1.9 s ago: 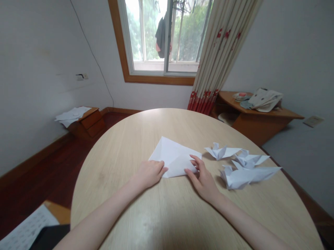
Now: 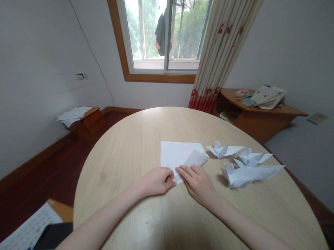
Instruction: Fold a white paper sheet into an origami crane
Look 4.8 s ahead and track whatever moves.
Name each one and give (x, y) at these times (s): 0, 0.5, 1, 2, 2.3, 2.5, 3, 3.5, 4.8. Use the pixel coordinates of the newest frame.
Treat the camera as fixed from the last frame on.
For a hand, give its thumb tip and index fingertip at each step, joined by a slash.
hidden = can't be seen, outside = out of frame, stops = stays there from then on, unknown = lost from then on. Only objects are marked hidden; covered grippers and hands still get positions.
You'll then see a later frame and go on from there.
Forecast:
white square paper sheet: (180, 159) (179, 160) (176, 160) (171, 160) (172, 160) (170, 158) (161, 160) (158, 160) (158, 158)
left hand: (175, 184)/(169, 185) (175, 189)/(170, 178) (171, 188)/(169, 175) (174, 188)/(166, 174) (172, 182)/(171, 168) (172, 178)/(172, 165) (171, 172)/(168, 166) (172, 172)/(175, 165) (172, 172)/(174, 167)
right hand: (185, 176)/(175, 170) (186, 176)/(177, 171) (188, 175)/(176, 169) (185, 176)/(175, 171) (183, 180)/(176, 173) (182, 182)/(175, 171) (179, 180)/(175, 170) (182, 178)/(175, 168) (182, 185)/(176, 168)

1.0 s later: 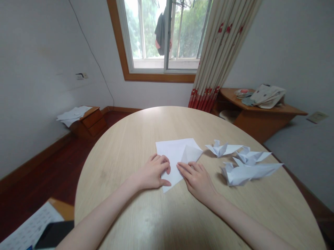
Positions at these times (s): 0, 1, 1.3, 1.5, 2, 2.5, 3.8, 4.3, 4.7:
white square paper sheet: (176, 159) (171, 159) (171, 159) (169, 157) (161, 159) (158, 159) (158, 157) (164, 162) (165, 164)
left hand: (171, 186)/(169, 174) (174, 187)/(166, 173) (172, 180)/(171, 167) (172, 176)/(172, 163) (171, 170)/(168, 164) (172, 170)/(175, 164) (171, 171)/(173, 166) (172, 178)/(176, 174) (171, 178)/(176, 177)
right hand: (187, 174)/(176, 167) (184, 174)/(174, 170) (182, 178)/(175, 171) (182, 180)/(175, 170) (179, 179)/(175, 168) (182, 176)/(175, 166) (182, 183)/(175, 167) (184, 172)/(187, 177) (183, 172)/(187, 176)

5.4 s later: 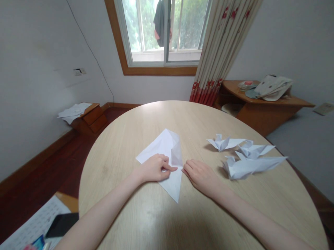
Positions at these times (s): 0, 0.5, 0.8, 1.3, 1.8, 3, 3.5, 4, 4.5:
white square paper sheet: (165, 158) (165, 158) (165, 158) (165, 158) (165, 158) (171, 167) (169, 159) stops
left hand: (168, 172)/(178, 171) (169, 171)/(177, 171) (169, 172)/(177, 170) (169, 171)/(177, 171) (169, 172)/(177, 171) (179, 174)/(178, 177) (171, 169)/(168, 169) (173, 173)/(163, 168) (170, 165)/(165, 167)
right hand: (183, 168)/(187, 173) (180, 178)/(184, 183) (180, 190)/(183, 194) (181, 201)/(183, 203) (177, 194)/(183, 199) (191, 168)/(180, 154) (189, 168)/(181, 164) (185, 175)/(174, 170) (182, 173)/(176, 172)

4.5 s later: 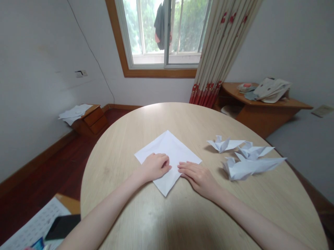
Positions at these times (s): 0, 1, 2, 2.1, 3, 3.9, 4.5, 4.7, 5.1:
white square paper sheet: (168, 160) (167, 165) (164, 176) (162, 177) (162, 177) (168, 201) (172, 209) stops
left hand: (170, 166)/(166, 168) (164, 188)/(172, 183) (180, 163)/(174, 185) (181, 164)/(174, 180) (174, 175)/(182, 179) (178, 182)/(186, 184) (187, 194)/(193, 191) (183, 193)/(190, 189) (183, 191)/(189, 188)
right hand: (183, 174)/(177, 173) (185, 166)/(186, 174) (185, 167)/(188, 175) (185, 168)/(187, 175) (184, 169)/(182, 164) (182, 170)/(180, 162) (184, 169)/(179, 166) (183, 170)/(178, 167) (183, 169)/(178, 161)

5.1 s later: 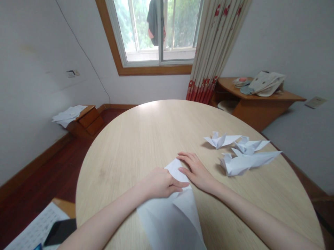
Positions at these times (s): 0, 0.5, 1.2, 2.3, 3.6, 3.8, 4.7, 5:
left hand: (181, 189)/(187, 186) (181, 191)/(186, 188) (182, 198)/(189, 195) (181, 187)/(180, 181) (182, 191)/(182, 176) stops
right hand: (180, 167)/(176, 160) (182, 163)/(181, 165) (183, 161)/(184, 166) (184, 166)/(187, 170) (189, 182)/(195, 185) (190, 184)/(196, 188) (192, 189)/(199, 188) (188, 184)/(198, 188)

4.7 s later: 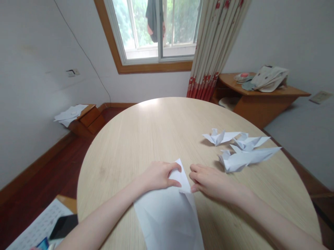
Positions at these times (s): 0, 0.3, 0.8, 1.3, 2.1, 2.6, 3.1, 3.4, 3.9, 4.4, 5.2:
white square paper sheet: (168, 207) (167, 206) (158, 203) (156, 192) (154, 186) (153, 173) (153, 160) (155, 157) (159, 156) (164, 162) (167, 156)
left hand: (181, 186)/(181, 173) (180, 186)/(180, 172) (168, 172)/(174, 169) (165, 161)/(166, 161) (162, 160)/(162, 157) (155, 160)/(153, 150) (160, 156)/(157, 146) (161, 155)/(158, 144) (164, 155)/(166, 145) (170, 165)/(169, 147) (161, 154)/(161, 145)
right hand: (191, 185)/(197, 185) (187, 181)/(197, 185) (178, 183)/(178, 172) (179, 180)/(177, 173) (178, 199)/(170, 192) (174, 187)/(165, 177) (178, 172)/(170, 168) (178, 176)/(169, 173) (178, 172)/(171, 171) (180, 166)/(173, 154) (177, 182)/(168, 168)

